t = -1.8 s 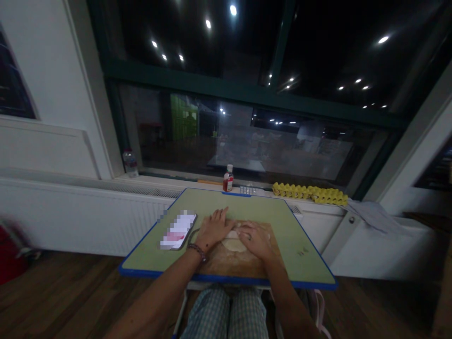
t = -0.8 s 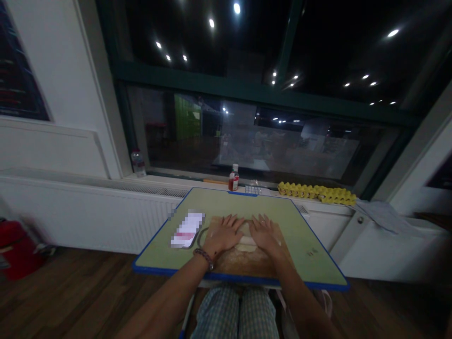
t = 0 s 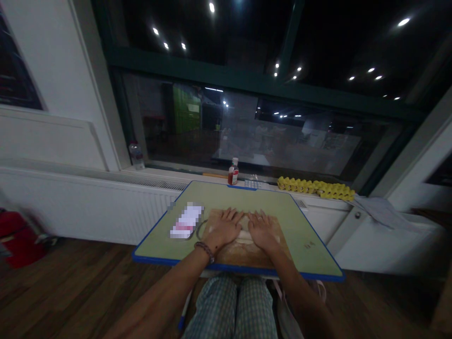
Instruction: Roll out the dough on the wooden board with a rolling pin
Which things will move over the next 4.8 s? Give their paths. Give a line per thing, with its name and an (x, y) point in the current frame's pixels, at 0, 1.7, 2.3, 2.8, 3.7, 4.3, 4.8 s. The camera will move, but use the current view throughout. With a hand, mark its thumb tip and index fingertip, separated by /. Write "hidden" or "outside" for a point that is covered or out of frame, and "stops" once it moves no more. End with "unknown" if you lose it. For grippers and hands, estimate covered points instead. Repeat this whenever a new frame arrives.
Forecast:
wooden rolling pin: (245, 234) (243, 233) (243, 244) (261, 204) (260, 209) stops
flat round of dough: (244, 237) (244, 237) (244, 237) (244, 237) (245, 228) (241, 226) (238, 226)

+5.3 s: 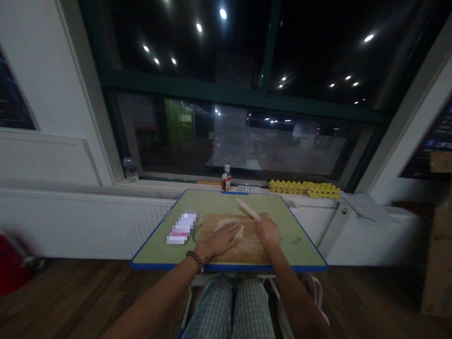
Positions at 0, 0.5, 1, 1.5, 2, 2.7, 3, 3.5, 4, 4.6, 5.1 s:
wooden rolling pin: (251, 212) (251, 212) (251, 212) (251, 213) (247, 215) (238, 233) (239, 234) (237, 231) (238, 235) (236, 232) (238, 237)
left hand: (240, 239)/(243, 228) (240, 239)/(240, 230) (240, 239)/(241, 231) (229, 246)/(232, 226) (233, 241)/(235, 219) (232, 222)/(226, 218) (234, 227)/(229, 221) (231, 219)/(225, 212) (232, 226)/(228, 218) (230, 221)/(225, 210) (233, 229)/(232, 221)
right hand: (257, 219)/(259, 219) (258, 220)/(259, 218) (258, 220)/(259, 219) (257, 220)/(259, 219) (253, 222)/(254, 218) (248, 223)/(244, 221) (253, 227)/(250, 221) (250, 220)/(249, 220) unknown

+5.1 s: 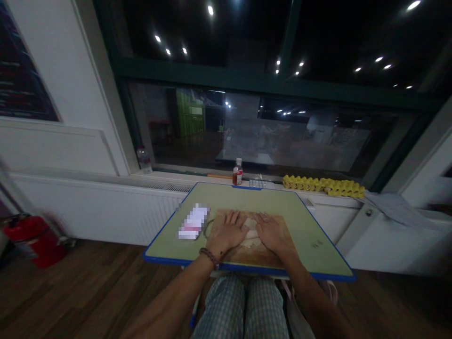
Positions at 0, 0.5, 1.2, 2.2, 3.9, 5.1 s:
wooden rolling pin: (251, 234) (254, 239) (252, 236) (248, 224) (252, 225) (246, 217)
left hand: (246, 227)/(245, 217) (248, 234)/(250, 223) (248, 226)/(247, 218) (245, 209)/(240, 214) (251, 218)/(244, 220) (241, 197)/(237, 204)
right hand: (259, 225)/(255, 216) (263, 234)/(260, 223) (258, 226)/(256, 221) unknown

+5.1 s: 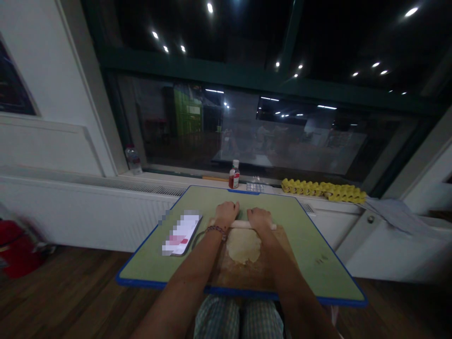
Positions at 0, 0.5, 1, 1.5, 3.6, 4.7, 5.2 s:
wooden rolling pin: (243, 225) (243, 226) (246, 233) (248, 236) (249, 239) stops
left hand: (238, 203)/(233, 210) (239, 211)/(236, 213) (240, 227)/(240, 228) unknown
right hand: (250, 210)/(253, 215) (251, 213)/(253, 215) (253, 227)/(253, 226) (257, 232)/(257, 224) (263, 235)/(263, 234) stops

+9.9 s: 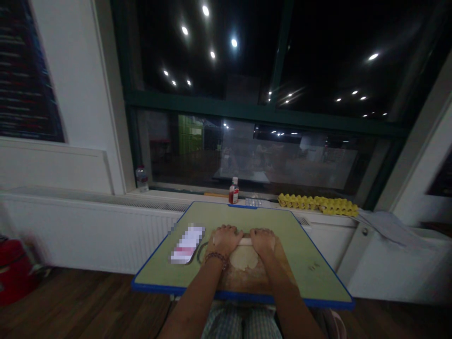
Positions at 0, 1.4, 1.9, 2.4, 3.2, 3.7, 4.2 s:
right hand: (255, 235)/(256, 236) (259, 244)/(258, 243) stops

